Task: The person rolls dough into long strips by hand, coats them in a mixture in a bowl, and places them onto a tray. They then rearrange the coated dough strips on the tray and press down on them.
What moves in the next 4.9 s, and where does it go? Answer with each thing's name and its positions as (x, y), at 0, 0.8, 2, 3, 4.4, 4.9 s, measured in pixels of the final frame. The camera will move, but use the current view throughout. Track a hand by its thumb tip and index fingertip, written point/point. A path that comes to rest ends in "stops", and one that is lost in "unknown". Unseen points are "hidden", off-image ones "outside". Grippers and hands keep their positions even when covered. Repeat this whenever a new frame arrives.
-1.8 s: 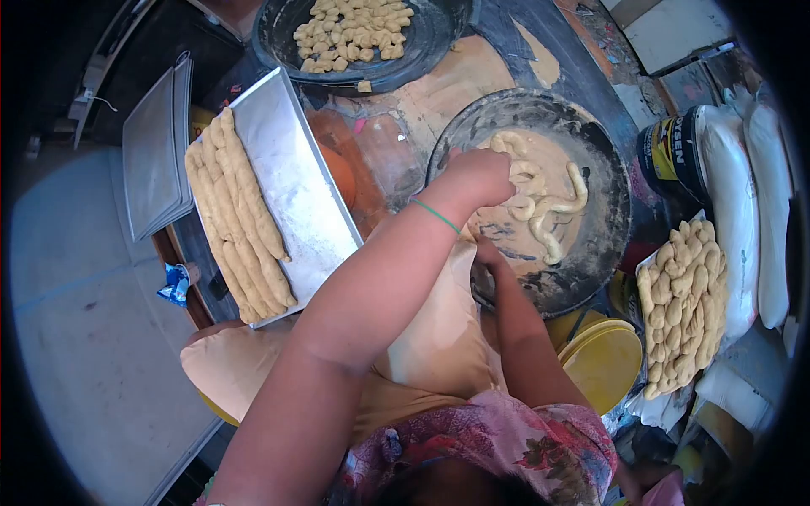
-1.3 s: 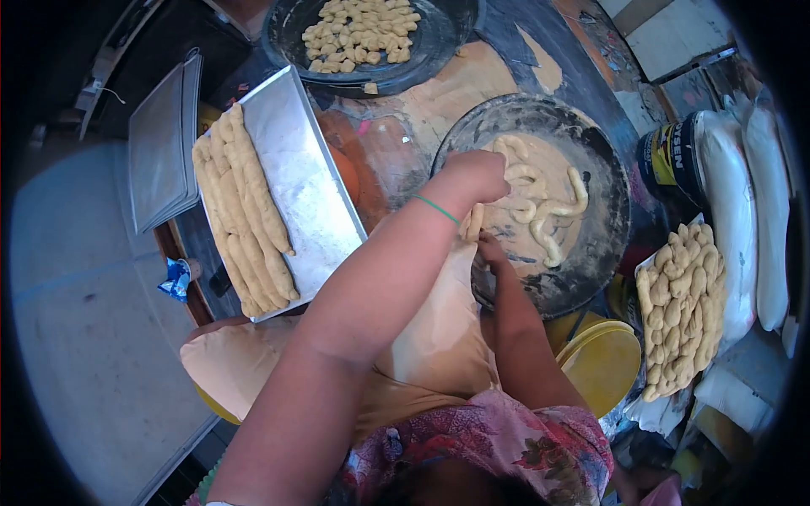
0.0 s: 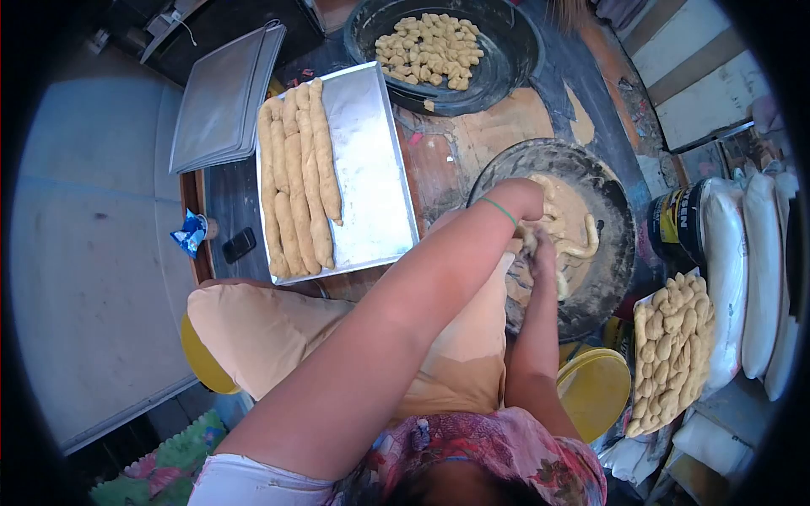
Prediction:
dough strip: (528, 235) (627, 256) (365, 259) (354, 262) (346, 255) (346, 253)
left hand: (532, 223)/(531, 204) (564, 241)/(567, 216) (339, 234)/(337, 224) (338, 239)/(335, 227) (359, 252)/(348, 220) (403, 222)/(383, 188)
right hand: (537, 229)/(527, 222) (685, 300)/(701, 272) (357, 216)/(351, 190) (350, 242)/(351, 201) (362, 228)/(364, 213) (406, 185)/(405, 143)

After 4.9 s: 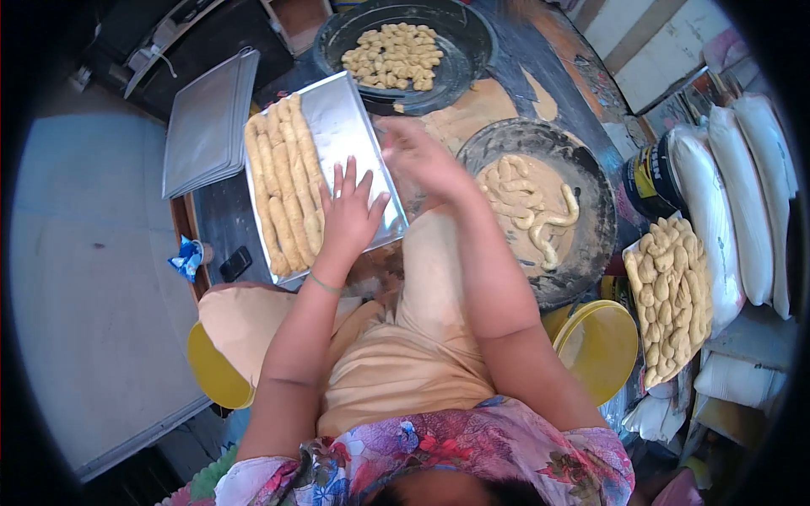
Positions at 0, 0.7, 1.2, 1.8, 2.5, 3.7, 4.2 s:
long dough strip: (549, 219) (549, 219) (549, 219) (549, 219) (557, 214) (544, 197) (545, 190)
left hand: (388, 196)/(366, 171) (528, 154)/(510, 147) (527, 153)/(507, 149) (524, 155)/(506, 151) (527, 154)/(508, 152) (520, 149)/(505, 148) (525, 153)/(508, 153)
right hand: (386, 157)/(381, 124) (508, 272)/(507, 268) (462, 207)/(467, 203) (497, 198)/(491, 198) (549, 218)/(553, 221) (462, 193)/(464, 187) (479, 250)/(481, 245)

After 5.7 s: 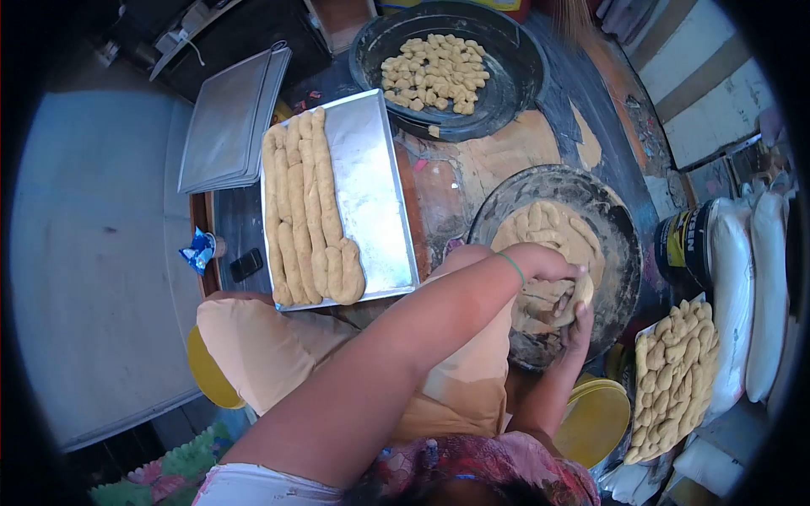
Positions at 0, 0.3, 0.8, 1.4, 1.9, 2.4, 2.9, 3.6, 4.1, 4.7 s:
long dough strip: (581, 293) (580, 283) (602, 211) (358, 101) (334, 129) (355, 127) (359, 112) (353, 113) (341, 113) (341, 113)
left hand: (584, 274)/(554, 281) (611, 271)/(602, 283) (700, 127)/(678, 154) outside (321, 70)/(321, 61) (349, 174)/(361, 152) (342, 117)/(342, 107) (333, 101)/(336, 91) (367, 155)/(361, 133) (519, 156)/(504, 133)
right hand: (583, 303)/(570, 287) (546, 310)/(555, 288) (515, 315)/(520, 315) (379, 186)/(397, 148) (339, 213)/(343, 190) (404, 134)/(377, 138) (385, 140)/(381, 152) (353, 196)/(359, 160) (360, 233)/(371, 208) (549, 211)/(551, 199)

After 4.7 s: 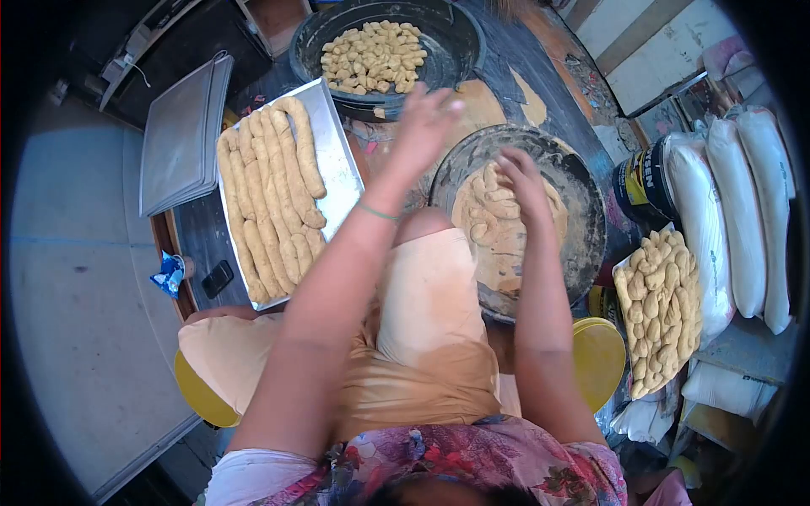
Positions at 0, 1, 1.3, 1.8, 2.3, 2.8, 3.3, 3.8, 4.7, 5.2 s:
dough strip: (553, 197) (553, 197) (545, 192) (531, 189) (538, 224) (485, 175) (326, 223) (340, 243) (327, 213) (331, 206)
left hand: (462, 107)/(446, 92) (504, 201)/(489, 192) (512, 201)/(499, 194) (511, 194)/(497, 185) (520, 203)/(501, 200) (468, 124)/(463, 115) (327, 198)/(318, 183) (318, 182)/(313, 169) (322, 155)/(315, 143) (324, 156)/(315, 144)
right hand: (501, 158)/(501, 149) (480, 240)/(482, 240) (534, 205)/(545, 202) (530, 198)/(540, 192) (551, 222)/(546, 213) (492, 210)/(488, 173) (335, 270)/(328, 248) (368, 147)/(319, 153) (311, 242)/(320, 199) (307, 242)/(313, 201)

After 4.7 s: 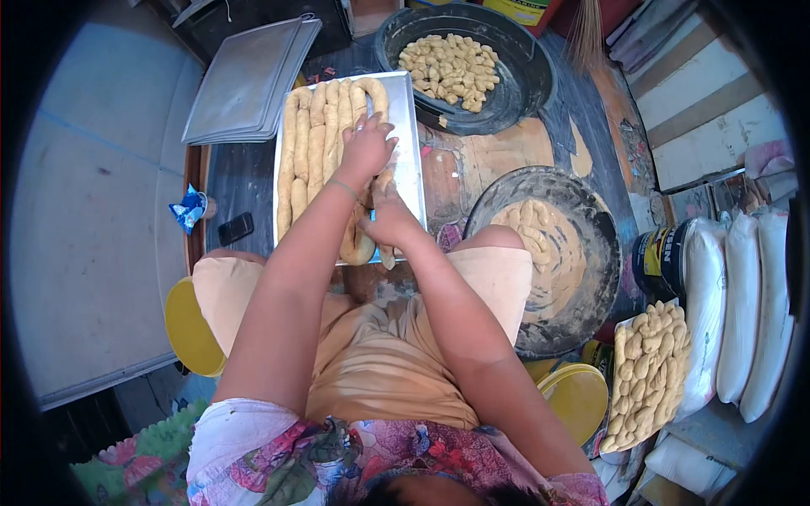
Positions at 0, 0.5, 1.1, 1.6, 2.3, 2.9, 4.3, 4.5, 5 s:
dough strip: (383, 196) (391, 191) (390, 216) stops
dough strip: hidden hidden hidden (540, 264) (550, 243) (541, 265) (583, 271) (605, 280) (612, 231)
left hand: (395, 142)/(391, 128) (399, 144)/(390, 129) (500, 145)/(502, 141) (554, 244)/(545, 235) (558, 210)/(554, 201) (552, 213)/(549, 199) (578, 256)/(554, 260) (603, 251)/(583, 280) (605, 245)/(600, 243)
right hand: (360, 219)/(380, 181) (358, 218)/(373, 182) (581, 169)/(559, 183) (540, 289)/(534, 289) (522, 257)/(536, 263) (527, 282)/(526, 273) (578, 283)/(582, 271) (599, 293)/(602, 281) (506, 279)/(507, 265)

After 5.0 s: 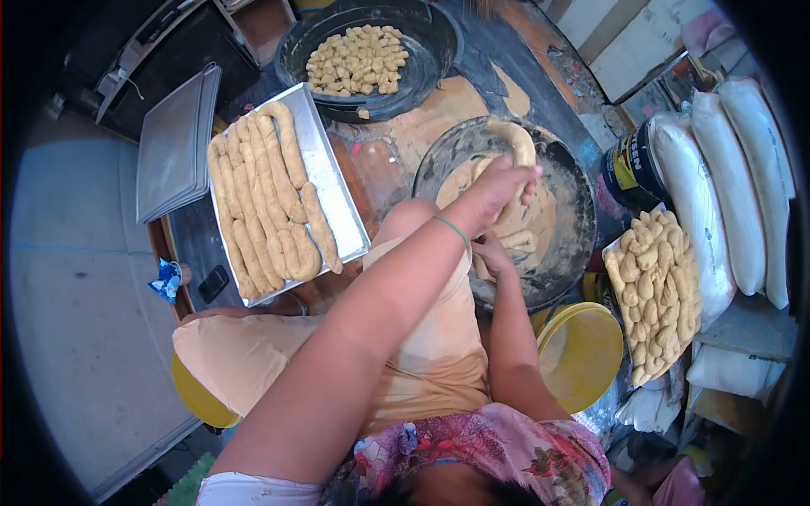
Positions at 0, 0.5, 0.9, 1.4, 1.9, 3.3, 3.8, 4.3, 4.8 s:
dough strip: (521, 152) (511, 170) (519, 126) (485, 106) (501, 135) (482, 232) (525, 206) (510, 185) (442, 175)
left hand: (539, 171)/(534, 171) (526, 139)/(528, 152) (533, 162)/(526, 160) (497, 118)/(494, 122) (507, 140)/(517, 144) (525, 141)/(511, 145) (536, 182)/(511, 221) (527, 146)/(533, 158) (384, 128)/(420, 116)
right hand: (463, 243)/(462, 229) (510, 203)/(506, 199) (456, 197)/(453, 195) (455, 255)/(461, 255) (536, 147)/(536, 138) (474, 227)/(472, 228) (527, 201)/(532, 189) (466, 244)/(469, 243) (537, 203)/(529, 200)

